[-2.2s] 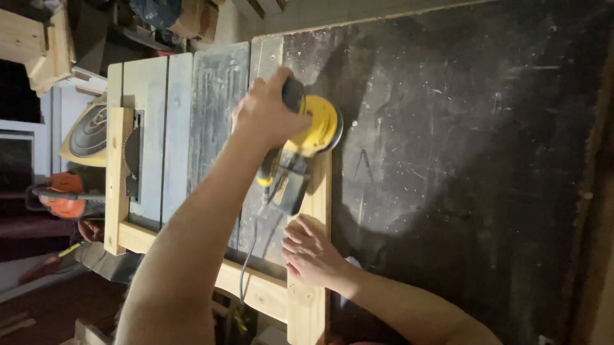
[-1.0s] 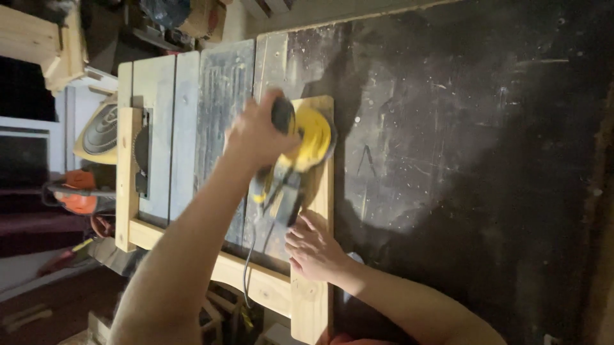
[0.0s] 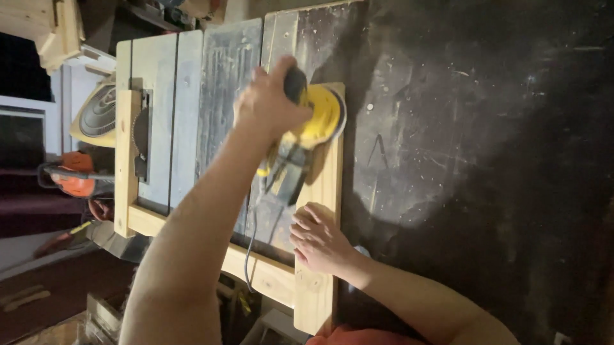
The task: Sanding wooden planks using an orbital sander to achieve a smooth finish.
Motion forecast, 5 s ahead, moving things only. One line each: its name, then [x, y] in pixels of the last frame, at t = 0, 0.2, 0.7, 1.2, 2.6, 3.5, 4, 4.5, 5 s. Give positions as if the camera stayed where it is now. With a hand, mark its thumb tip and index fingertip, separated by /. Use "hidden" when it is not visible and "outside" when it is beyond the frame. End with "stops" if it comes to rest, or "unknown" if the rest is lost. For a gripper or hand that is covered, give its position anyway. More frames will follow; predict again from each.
yellow and black orbital sander: [307, 119] [287, 108] [305, 125] [298, 116] [286, 123] [303, 101] [311, 118] [318, 147] [312, 101]
left hand: [312, 115]/[291, 65] [291, 105]/[267, 58] [309, 129]/[292, 80] [295, 112]/[284, 68] [281, 120]/[270, 78] [302, 92]/[288, 51] [312, 116]/[307, 68] [320, 154]/[319, 103] [309, 95]/[304, 37]

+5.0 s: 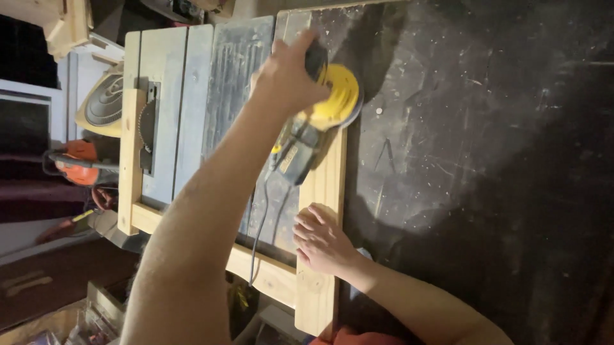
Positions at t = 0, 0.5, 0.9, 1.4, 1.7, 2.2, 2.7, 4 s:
yellow and black orbital sander: [322, 101] [311, 129] [295, 120] [307, 132] [302, 98] [286, 164] [293, 151] [302, 118]
left hand: [320, 94]/[316, 36] [312, 131]/[302, 78] [297, 125]/[283, 71] [309, 135]/[295, 86] [300, 90]/[287, 41] [287, 174]/[276, 125] [292, 160]/[283, 110] [292, 121]/[289, 69]

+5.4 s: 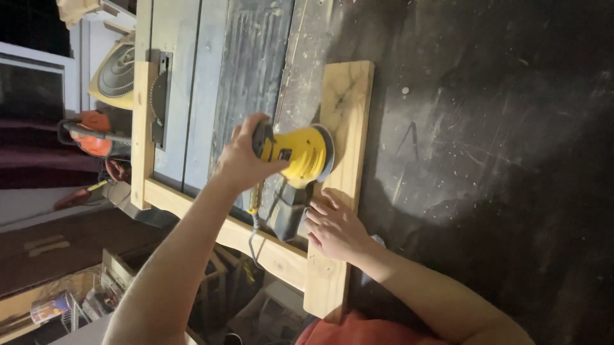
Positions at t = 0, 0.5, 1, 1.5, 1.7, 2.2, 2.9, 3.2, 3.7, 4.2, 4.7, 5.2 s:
yellow and black orbital sander: [292, 158] [301, 87] [327, 132] [331, 101] [324, 142] [330, 85] [330, 77] [317, 111] [328, 95] [313, 135] [326, 138] [346, 135]
left hand: [289, 168]/[267, 117] [296, 85]/[287, 29] [325, 141]/[327, 91] [331, 104]/[326, 46] [324, 154]/[316, 99] [330, 85]/[318, 23] [332, 69]/[318, 16] [315, 115]/[308, 58] [326, 88]/[320, 36] [313, 143]/[295, 90] [325, 81]/[312, 77] [266, 205]/[258, 196]
right hand: [309, 235]/[311, 222] [309, 232]/[312, 221] [307, 229]/[310, 218] [307, 231]/[309, 219] [309, 233]/[309, 221] [309, 232]/[310, 220] [307, 228]/[309, 219] [307, 229]/[308, 218] [306, 230]/[309, 220] [310, 231]/[310, 222] [303, 166]/[330, 112] [348, 149]/[358, 77]

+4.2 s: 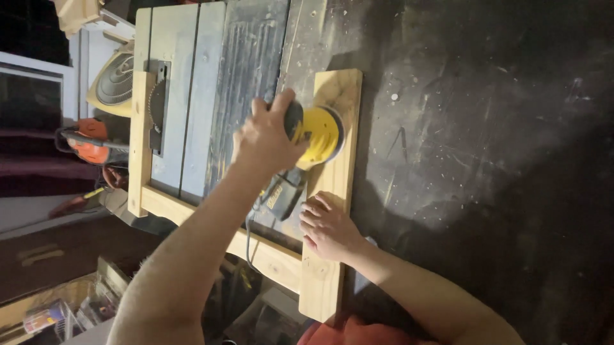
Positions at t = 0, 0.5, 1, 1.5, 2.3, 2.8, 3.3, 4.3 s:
yellow and black orbital sander: [306, 139] [318, 142] [337, 139] [342, 112] [340, 104] [352, 87] [332, 86] [338, 91]
left hand: [306, 147]/[288, 96] [317, 87]/[305, 84] [262, 209]/[254, 200] [268, 213]/[259, 202] [265, 216]/[257, 205] [261, 218]/[256, 209] stops
right hand: [305, 234]/[305, 225] [296, 169]/[322, 117] [339, 152]/[347, 83] [336, 114]/[339, 37] [330, 114]/[343, 24] [342, 91]/outside [320, 87]/outside [326, 93]/[344, 5]

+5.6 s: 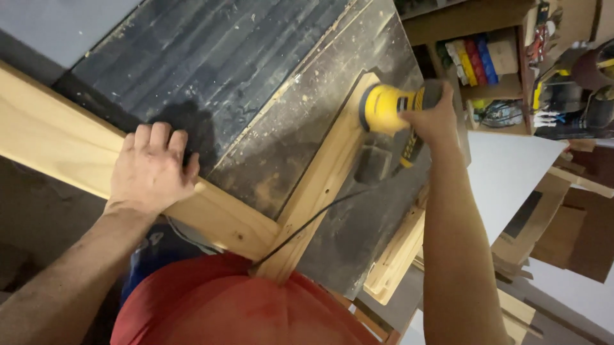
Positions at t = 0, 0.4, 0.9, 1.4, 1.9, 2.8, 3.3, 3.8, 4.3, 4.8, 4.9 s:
yellow and black orbital sander: [396, 112] [394, 117] [387, 125] [396, 102] [389, 129] [388, 128] [401, 101] [386, 119] [393, 95] [389, 115] [387, 128]
left hand: [195, 158]/[179, 143] [194, 159]/[180, 143] [194, 157]/[179, 143] [197, 157]/[181, 142] [197, 157]/[182, 140] [198, 154]/[182, 138] [198, 152]/[183, 136] [199, 152]/[184, 137] [200, 150]/[185, 135] stops
right hand: [405, 115]/[448, 81] [403, 121]/[437, 88] [394, 135]/[433, 98] [406, 106]/[449, 71] [394, 137]/[437, 100] [392, 139]/[432, 100] [413, 104]/[448, 70] [390, 128]/[423, 91] [404, 100]/[438, 60] [392, 123]/[439, 82] [392, 136]/[432, 98]

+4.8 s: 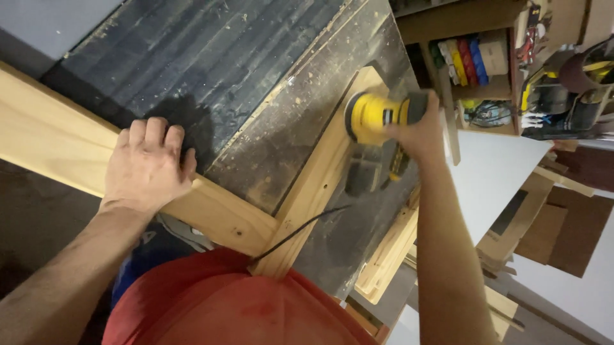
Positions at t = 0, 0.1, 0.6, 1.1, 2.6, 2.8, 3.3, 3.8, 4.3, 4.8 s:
yellow and black orbital sander: [381, 121] [379, 133] [382, 125] [373, 133] [371, 106] [371, 110] [380, 112] [379, 113] [386, 105] [386, 110]
left hand: [191, 152]/[174, 138] [190, 153]/[174, 136] [301, 151]/[280, 114] [370, 137]/[399, 95] [371, 103]/[407, 57] [366, 111]/[405, 66] [374, 114]/[414, 65] [373, 116]/[410, 69] [383, 104]/[420, 58] [379, 112]/[418, 68]
right hand: [384, 129]/[431, 89] [383, 142]/[423, 105] [391, 115]/[427, 100] [391, 127]/[411, 107] [272, 221]/[291, 190] [275, 222]/[291, 189] [290, 220]/[304, 194] [294, 224]/[306, 196] [298, 228]/[307, 197] [295, 223]/[306, 196]

